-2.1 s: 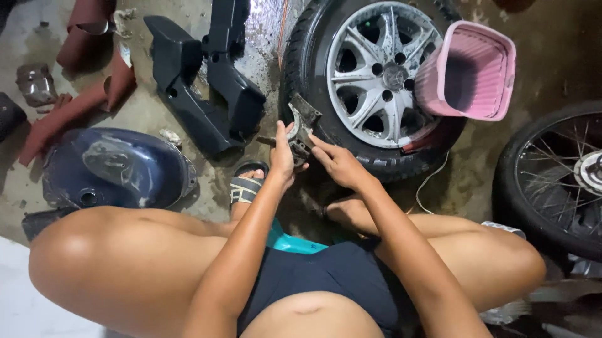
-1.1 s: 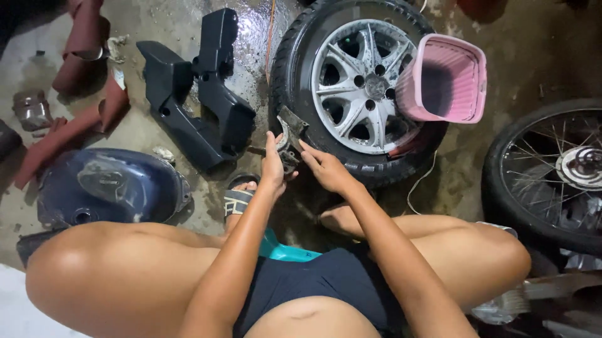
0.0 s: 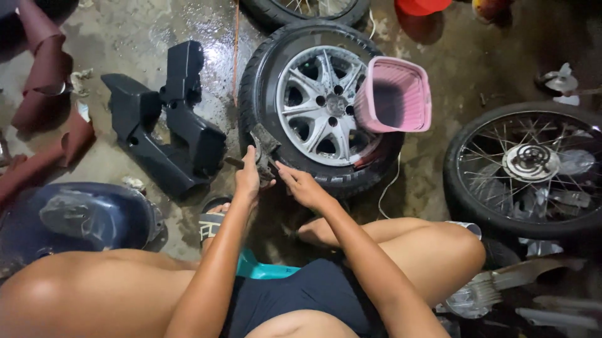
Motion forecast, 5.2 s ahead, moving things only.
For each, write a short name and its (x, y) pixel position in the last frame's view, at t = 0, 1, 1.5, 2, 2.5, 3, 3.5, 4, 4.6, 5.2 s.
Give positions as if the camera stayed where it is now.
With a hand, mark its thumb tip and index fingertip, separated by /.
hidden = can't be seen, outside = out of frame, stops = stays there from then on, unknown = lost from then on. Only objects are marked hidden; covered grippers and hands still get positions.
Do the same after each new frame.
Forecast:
green-handled putty scraper: (276, 169) (293, 173) (285, 172) (283, 171) (280, 172) (273, 165) (277, 168) (271, 162) (271, 158) (273, 162)
left hand: (251, 144)/(256, 152) (247, 125)/(255, 139) (267, 123)/(263, 145) (265, 129)/(266, 151) (266, 141)/(265, 154) (255, 140)/(259, 158) (258, 118)/(261, 150) (262, 117)/(247, 148) (248, 127)/(255, 154) (257, 125)/(242, 153)
right hand: (281, 172)/(274, 165) (297, 185)/(294, 169) (287, 183)/(286, 166) (283, 181)/(285, 166) (281, 180)/(281, 166) (273, 176)/(274, 161) (278, 179)/(281, 160) (269, 172)/(275, 160) (275, 162)/(272, 158) (277, 170)/(278, 160)

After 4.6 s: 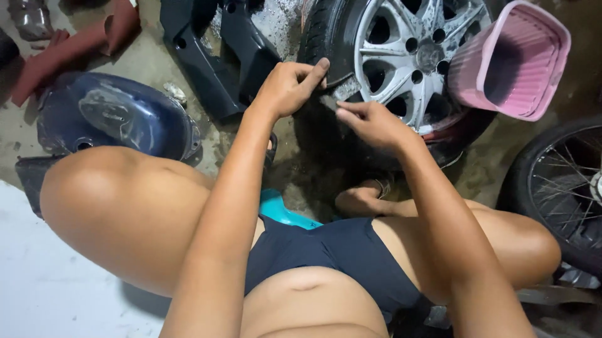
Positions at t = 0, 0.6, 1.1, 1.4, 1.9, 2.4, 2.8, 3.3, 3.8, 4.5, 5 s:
grimy metal bracket: (335, 86) (335, 89) (334, 89) (337, 85) (334, 88) (331, 87) (327, 86) (326, 90) (315, 94) (305, 100) (311, 99)
green-handled putty scraper: (335, 105) (335, 111) (335, 112) (331, 104) (329, 110) (329, 115) (326, 114) (330, 114) (375, 125) (373, 136) (339, 121)
left hand: (327, 61)/(322, 97) (338, 60)/(308, 93) (336, 53)/(325, 90) (340, 47)/(328, 86) (331, 43)/(322, 86) (327, 46)/(321, 87) (320, 41)/(318, 85) (328, 37)/(327, 81) (283, 46)/(314, 82) (285, 58)/(302, 84) (305, 80)/(302, 108)
right hand: (339, 112)/(335, 105) (340, 123)/(341, 109) (338, 122)/(341, 108) (333, 112)/(338, 99) (327, 124)/(334, 98) (329, 130)/(336, 106) (327, 130)/(335, 105) (327, 128)/(332, 98) (366, 105)/(359, 99) (369, 112)/(365, 132) (342, 119)/(350, 141)

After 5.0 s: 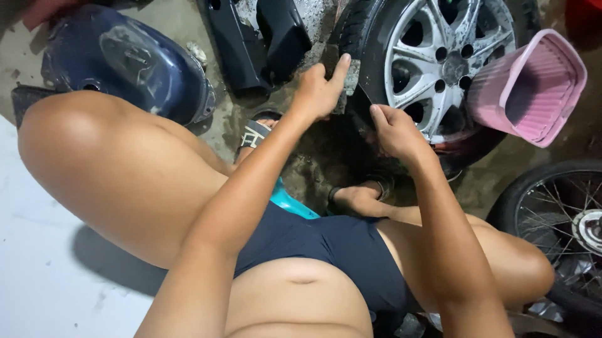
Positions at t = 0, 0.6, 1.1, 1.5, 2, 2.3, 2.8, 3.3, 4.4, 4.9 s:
grimy metal bracket: (346, 80) (347, 87) (349, 88) (352, 86) (353, 85) (354, 81) (354, 80) (356, 77) (358, 77) (357, 63)
green-handled putty scraper: (369, 107) (365, 108) (365, 109) (368, 102) (362, 108) (364, 112) (351, 100) (352, 97) (393, 138) (396, 146)
left hand: (348, 57)/(333, 88) (342, 78)/(336, 103) (344, 79)/(329, 108) (346, 77)/(332, 110) (346, 76)/(336, 108) (348, 76)/(337, 103) (346, 76)/(332, 103) (348, 76)/(333, 105) (381, 59)/(358, 17) (380, 32)/(364, 1)
right hand: (372, 107)/(375, 129) (371, 111)/(368, 119) (370, 107)/(379, 129) (372, 100)/(382, 125) (362, 100)/(363, 122) (366, 94)/(369, 117) (354, 99)/(363, 118) (353, 99)/(362, 117) (391, 142)/(392, 131) (392, 144)/(398, 126)

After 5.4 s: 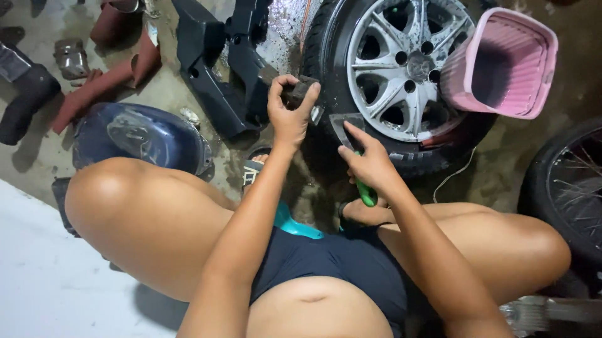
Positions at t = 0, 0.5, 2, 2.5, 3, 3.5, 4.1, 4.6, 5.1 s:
grimy metal bracket: (299, 95) (306, 105) (304, 106) (309, 111) (294, 98) (300, 100) (306, 108) (303, 108) (301, 103)
green-handled putty scraper: (353, 144) (342, 133) (335, 112) (338, 108) (350, 126) (338, 130) (331, 130) (328, 125) (324, 130)
left hand: (316, 85)/(296, 82) (326, 103)/(308, 85) (318, 107)/(307, 92) (320, 114)/(310, 96) (303, 96)/(298, 87) (313, 98)/(301, 88) (319, 106)/(306, 95) (314, 105)/(303, 95) (311, 101)/(302, 90)
right hand: (342, 149)/(344, 125) (331, 138)/(336, 119) (324, 129)/(323, 103) (326, 126)/(326, 102) (340, 129)/(355, 109) (344, 129)/(344, 121) (334, 141)/(331, 127) (331, 137)/(329, 122) (327, 144)/(327, 126)

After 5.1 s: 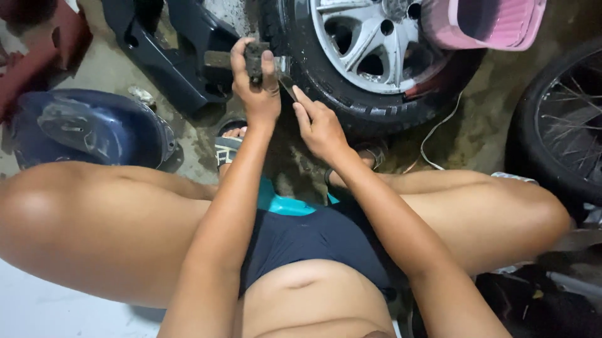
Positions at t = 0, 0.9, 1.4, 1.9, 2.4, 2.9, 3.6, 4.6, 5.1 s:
grimy metal bracket: (256, 62) (262, 63) (258, 59) (260, 61) (255, 62) (250, 46) (245, 42) outside outside
green-handled putty scraper: (292, 92) (291, 83) (289, 91) (292, 79) (307, 79) (302, 64) (287, 62) outside outside
left hand: (266, 57)/(255, 45) (274, 60)/(257, 45) (268, 57)/(256, 42) (271, 58)/(257, 43) (262, 63)/(251, 45) (257, 43)/(254, 26) (245, 32)/(246, 21) outside outside
right hand: (297, 108)/(295, 86) (293, 95)/(293, 77) (294, 105)/(292, 88) (298, 93)/(295, 76) (309, 86)/(313, 105) (309, 78)/(323, 80) (292, 76)/(308, 77) (367, 5)/(394, 38) outside

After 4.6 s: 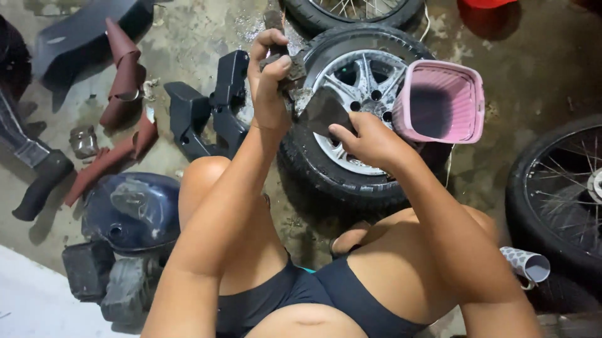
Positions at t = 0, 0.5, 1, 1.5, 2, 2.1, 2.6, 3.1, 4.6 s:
grimy metal bracket: (288, 68) (254, 60) (218, 65) (199, 48) (237, 77) (242, 78) (252, 72) (252, 70) (254, 79)
green-handled putty scraper: (330, 116) (329, 85) (316, 89) (290, 100) (284, 117) (286, 119) (299, 117) (296, 114) (298, 121)
left hand: (285, 63)/(285, 48) (227, 34)/(244, 25) (179, 32)/(191, 30) (192, 28)/(197, 21) (241, 54)/(244, 56) (239, 52)/(244, 54) (263, 54)/(259, 60) (279, 71)/(268, 59) (258, 56)/(260, 66)
right hand: (330, 125)/(349, 143) (327, 93)/(336, 111) (311, 98)/(308, 85) (286, 109)/(293, 109) (281, 130)/(294, 129) (280, 131)/(294, 129) (294, 128)/(308, 125) (290, 124)/(307, 125) (293, 132)/(311, 131)

